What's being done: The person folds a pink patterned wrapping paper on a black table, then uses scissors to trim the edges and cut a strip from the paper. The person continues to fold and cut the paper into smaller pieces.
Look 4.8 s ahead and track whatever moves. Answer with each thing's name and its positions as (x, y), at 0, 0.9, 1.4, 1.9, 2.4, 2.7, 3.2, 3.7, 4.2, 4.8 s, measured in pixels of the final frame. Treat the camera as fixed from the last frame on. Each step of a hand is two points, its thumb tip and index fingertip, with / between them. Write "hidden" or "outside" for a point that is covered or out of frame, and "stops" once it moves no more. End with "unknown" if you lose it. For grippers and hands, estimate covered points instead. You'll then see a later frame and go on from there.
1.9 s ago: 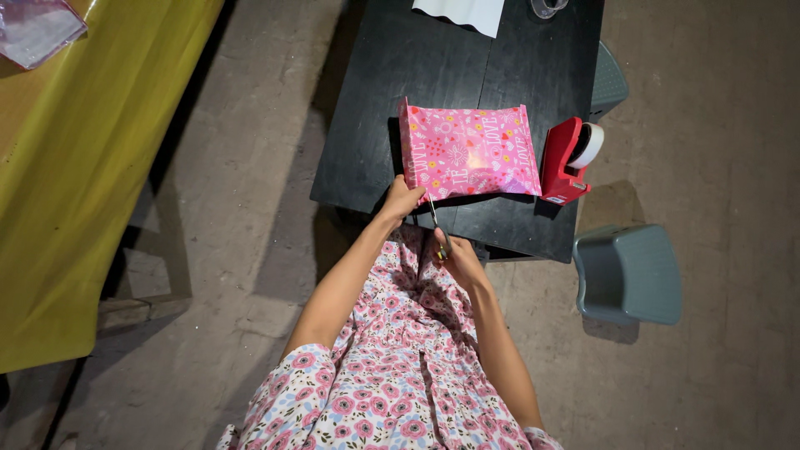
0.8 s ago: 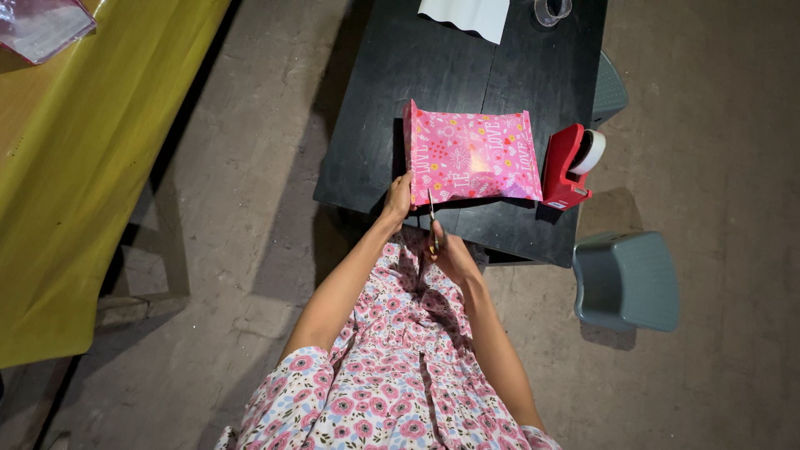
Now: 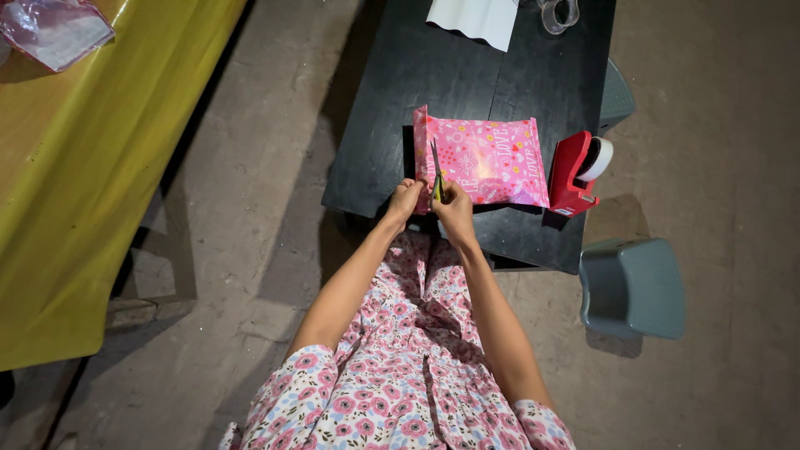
yellow-handled scissors: (439, 179) (453, 236) (450, 240) (449, 238) (443, 232) (443, 233) (442, 226) stops
right hand: (431, 198)/(436, 196) (449, 234)/(448, 254) (451, 240)/(452, 260) (448, 236)/(451, 256) (438, 233)/(444, 251) (437, 234)/(445, 252) (450, 224)/(447, 247) stops

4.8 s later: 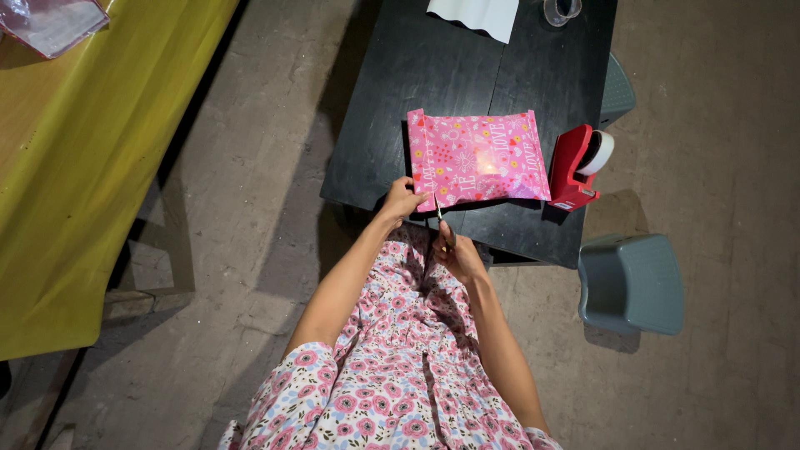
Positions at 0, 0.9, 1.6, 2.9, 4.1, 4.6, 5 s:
yellow-handled scissors: (442, 226) (441, 229) (441, 229) (467, 197) (448, 203) (444, 240) (438, 232)
right hand: (446, 223)/(446, 243) (441, 227)/(443, 245) (440, 226)/(445, 245) (448, 207)/(458, 212) (439, 212)/(442, 224) (446, 237)/(450, 257) (439, 229)/(439, 251)

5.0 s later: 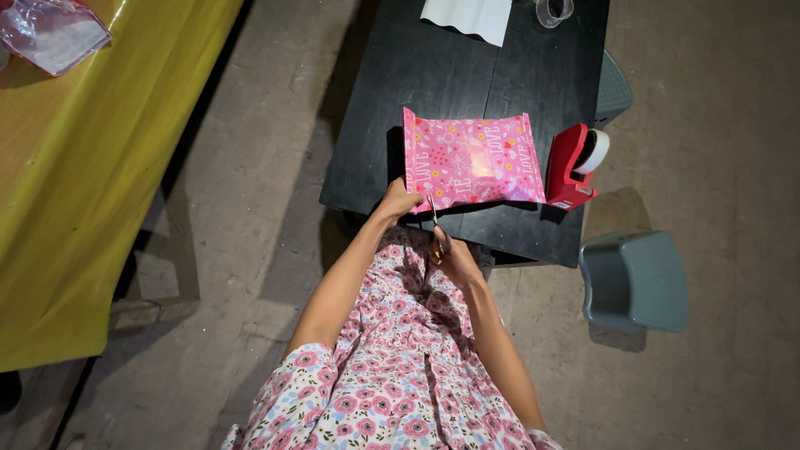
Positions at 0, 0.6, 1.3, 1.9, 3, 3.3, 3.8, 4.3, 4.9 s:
yellow-handled scissors: (438, 231) (437, 228) (436, 227) (436, 228) (434, 229) (439, 235) (460, 199) (452, 190) (456, 191)
right hand: (439, 228)/(439, 249) (439, 228)/(443, 245) (437, 227)/(441, 246) (434, 228)/(439, 247) (436, 226)/(438, 243) (443, 232)/(444, 255) (453, 217)/(462, 213) (449, 209)/(461, 201) (452, 211)/(463, 204)

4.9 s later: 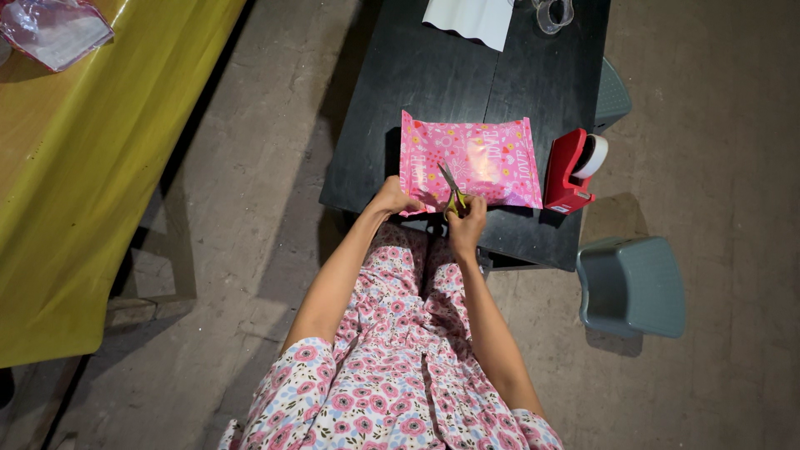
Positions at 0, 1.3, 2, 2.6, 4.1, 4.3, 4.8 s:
yellow-handled scissors: (455, 191) (463, 190) (461, 194) (459, 196) (472, 194) (475, 199) (495, 216)
left hand: (420, 208)/(414, 198) (427, 194)/(426, 196) (427, 201)/(428, 198) (426, 194)/(428, 189) (430, 187)/(428, 181) (430, 185)/(425, 179) (435, 189)/(420, 148)
right hand: (451, 210)/(462, 204) (458, 207)/(468, 202) (441, 207)/(456, 208) (443, 208)/(456, 209) (462, 207)/(474, 211) (467, 213)/(482, 215) (508, 227)/(511, 219)

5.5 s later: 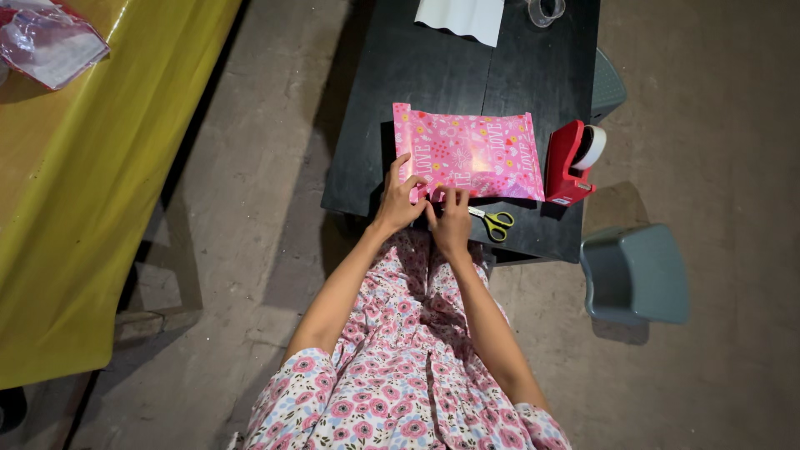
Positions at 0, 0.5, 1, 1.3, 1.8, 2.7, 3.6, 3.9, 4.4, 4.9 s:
pink patterned wrapping paper package: (469, 154) (473, 164) (469, 175) (447, 167) (444, 167) (443, 166) (443, 166) (444, 167) (444, 167) (448, 142)
left hand: (423, 200)/(423, 184) (438, 198)/(421, 192) (460, 172)/(450, 142) (437, 168)/(411, 147) (465, 189)/(456, 151) (467, 190)/(457, 153) (466, 191)/(457, 153) (467, 191)/(458, 154) (466, 192)/(458, 154) (475, 158)/(457, 125)
right hand: (427, 202)/(441, 188) (442, 212)/(454, 206) (447, 227)/(457, 220) (477, 221)/(484, 215) (458, 236)/(464, 227) (457, 232)/(462, 226) (458, 233)/(462, 224) (459, 235)/(458, 223) (455, 235)/(457, 224) (466, 211)/(473, 195)

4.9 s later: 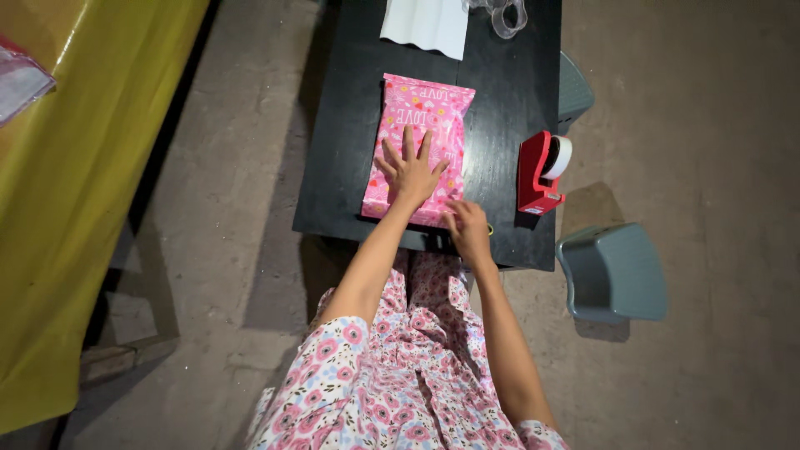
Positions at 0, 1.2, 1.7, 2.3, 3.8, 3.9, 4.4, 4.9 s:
pink patterned wrapping paper package: (419, 150) (431, 146) (439, 154) (440, 151) (444, 158) (441, 159) (456, 165) (447, 139)
left hand: (447, 164)/(427, 132) (408, 224)/(415, 214) (454, 227)/(458, 194) (460, 204)/(458, 193) (381, 173)/(435, 181) (379, 167)/(445, 150) (418, 103)/(444, 95) (448, 199)/(447, 177)
right hand: (441, 217)/(447, 201) (441, 240)/(445, 227) (481, 226)/(486, 212) (491, 219)/(494, 222) (496, 220)/(501, 217) (491, 230)/(496, 227) (477, 245)/(481, 244) (469, 221)/(471, 213)

